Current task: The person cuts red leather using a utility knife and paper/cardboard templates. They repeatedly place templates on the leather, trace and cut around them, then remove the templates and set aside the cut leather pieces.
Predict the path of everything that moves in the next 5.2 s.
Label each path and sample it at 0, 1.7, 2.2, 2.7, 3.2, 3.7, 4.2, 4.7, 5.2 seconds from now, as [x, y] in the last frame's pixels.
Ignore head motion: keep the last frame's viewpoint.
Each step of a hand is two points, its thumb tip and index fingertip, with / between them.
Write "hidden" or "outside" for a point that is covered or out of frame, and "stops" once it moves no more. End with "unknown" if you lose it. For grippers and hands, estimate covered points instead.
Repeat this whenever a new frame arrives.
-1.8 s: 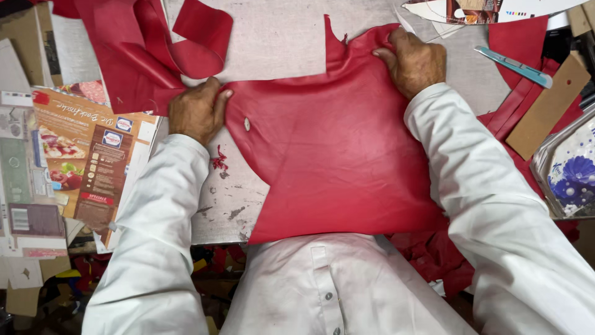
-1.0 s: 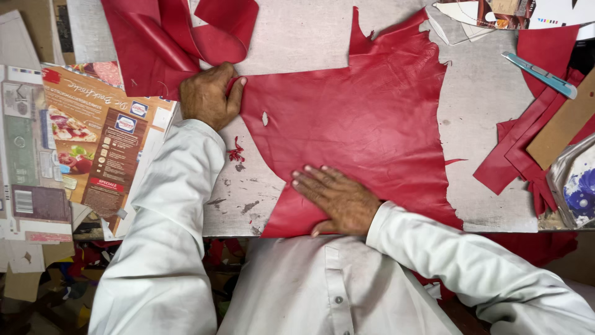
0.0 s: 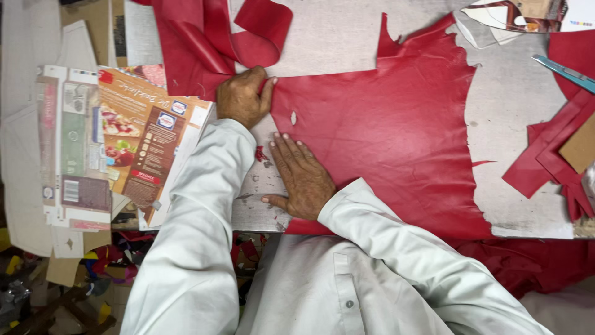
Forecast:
large red leather hide: [381, 144] [374, 155] stops
long rectangular white template: hidden outside outside outside [526, 63] [442, 129] [385, 130] [372, 147] [372, 115]
left hand: [278, 73]/[263, 78] [267, 76]/[253, 84] [269, 73]/[256, 81] [270, 69]/[258, 76] [267, 68]/[253, 72] [331, 162]/[324, 136] [316, 157]/[312, 137] [315, 172]/[310, 150] [311, 140]/[305, 127]
right hand: [265, 197]/[276, 142] [441, 27]/outside outside outside [511, 86]/[530, 64] [437, 146]/[447, 127] [423, 146]/[437, 131] [426, 155]/[436, 141] [409, 150]/[435, 112]

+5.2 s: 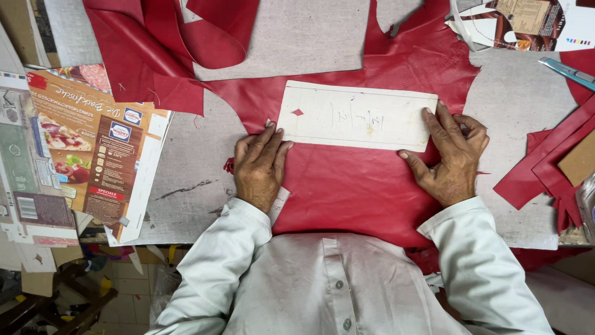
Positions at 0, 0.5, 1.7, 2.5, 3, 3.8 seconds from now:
left hand: [289, 145]/[282, 131] [279, 141]/[280, 132] [270, 138]/[280, 127] [303, 138]/[277, 105] [277, 132]/[283, 109] [240, 103]/[244, 85]
right hand: [397, 154]/[427, 113] [396, 151]/[425, 116] [396, 148]/[422, 113] [396, 146]/[422, 112] [397, 145]/[423, 112] [405, 142]/[427, 115]

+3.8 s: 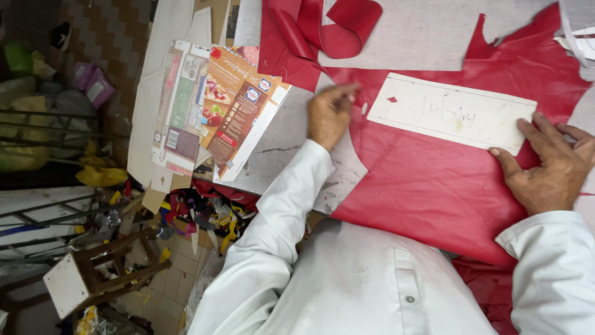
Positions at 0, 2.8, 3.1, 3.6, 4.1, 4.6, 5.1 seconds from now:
wide tapered white template: hidden [447, 50] [429, 55] [496, 85] [535, 218] [468, 198] [443, 188]
curled red leather scrap: [293, 42] [395, 85] [384, 99] [333, 129] [345, 134] [336, 101] [255, 57]
left hand: [348, 85]/[356, 70] [392, 16]/[403, 20] [372, 39]/[380, 34] [321, 140]/[351, 100] [356, 178]/[361, 175] [336, 131]/[354, 129] [316, 111]/[321, 79]
right hand: [493, 153]/[524, 126] [471, 73]/[457, 62] [481, 87]/[446, 87] outside [581, 256]/[584, 239] [512, 229]/[560, 214] [467, 217]/[510, 199]

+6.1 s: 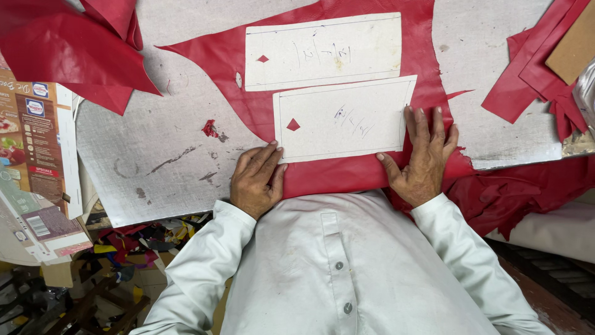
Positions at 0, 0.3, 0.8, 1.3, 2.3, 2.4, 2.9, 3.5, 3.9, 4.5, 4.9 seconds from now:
large red leather hide: [330, 93] [330, 93] [348, 154] [342, 189] [332, 229] [333, 231] [331, 233] [334, 238] [337, 226] [365, 102] [365, 102]
left hand: [283, 165]/[280, 149] [275, 169]/[271, 156] [287, 199]/[265, 174] [262, 254]/[265, 235] [257, 288]/[265, 283] [256, 292]/[264, 287] [250, 297]/[257, 290] [252, 299]/[257, 292] [260, 290]/[263, 283] [217, 202]/[212, 196] [281, 94]/[278, 74]
right hand: [377, 152]/[419, 111] [399, 152]/[440, 125] [385, 179]/[391, 158] [399, 238]/[395, 218] [389, 299]/[378, 277] [389, 302]/[375, 278] [398, 325]/[379, 277] [396, 333]/[381, 281] [380, 313]/[373, 275] [410, 193]/[415, 188] outside

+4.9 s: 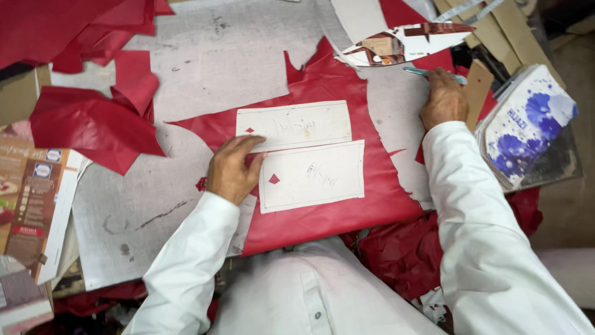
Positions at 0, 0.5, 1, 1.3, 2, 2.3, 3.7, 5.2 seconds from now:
long rectangular white template: [294, 126] [299, 133] [302, 138] [318, 143] [310, 132] [302, 140] [288, 138] [307, 136]
blue utility knife: [432, 73] [408, 84] [300, 98] [242, 105] hidden hidden [353, 110] hidden
left hand: [263, 154]/[261, 139] [290, 144]/[281, 126] [310, 147]/[288, 134] [310, 148]/[290, 138] [310, 149]/[284, 136] [306, 153]/[276, 134] [331, 149]/[339, 110] [243, 146]/[272, 117]
right hand: [432, 83]/[427, 60] [414, 87]/[414, 86] [279, 135]/[253, 132] [261, 145]/[241, 148] [262, 105]/[256, 104] [273, 117]/[263, 108] [351, 120]/[354, 107] [266, 160]/[251, 151]

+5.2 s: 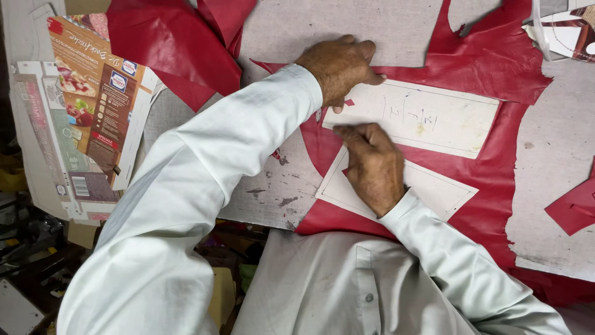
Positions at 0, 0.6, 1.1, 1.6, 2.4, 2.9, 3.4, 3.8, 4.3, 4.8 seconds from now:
large red leather hide: [432, 167] [432, 167] [432, 167] [432, 167] [432, 167] [432, 167] [432, 167] [403, 172] [403, 154] [415, 140]
long rectangular white template: [411, 116] [412, 117] [397, 114] [402, 115] [400, 131] [396, 135] hidden hidden hidden hidden
wide tapered white template: [404, 191] [404, 191] [404, 191] [404, 191] [404, 191] [404, 191] [404, 191] [404, 191] [404, 191] [414, 176]
blue utility knife: hidden [371, 146] [444, 141] [520, 135] [475, 85] outside [541, 281] [520, 182] [521, 156] [465, 221]
jagged red leather offcut: [488, 56] [488, 56] [488, 56] [488, 56] [470, 43] outside [518, 290] hidden hidden hidden
left hand: [330, 109]/[379, 81] [333, 108]/[380, 80] [328, 104]/[367, 82] [365, 127]/[381, 83] [389, 142]/[419, 91] [405, 140]/[419, 102] unknown
right hand: [354, 144]/[341, 128] [335, 138]/[325, 126] [482, 175]/[469, 157] [493, 128]/[500, 125] [476, 76]/[474, 67] outside [529, 292]/[532, 276] [489, 176]/[514, 173] [517, 145]/[527, 147] [436, 206]/[469, 181]

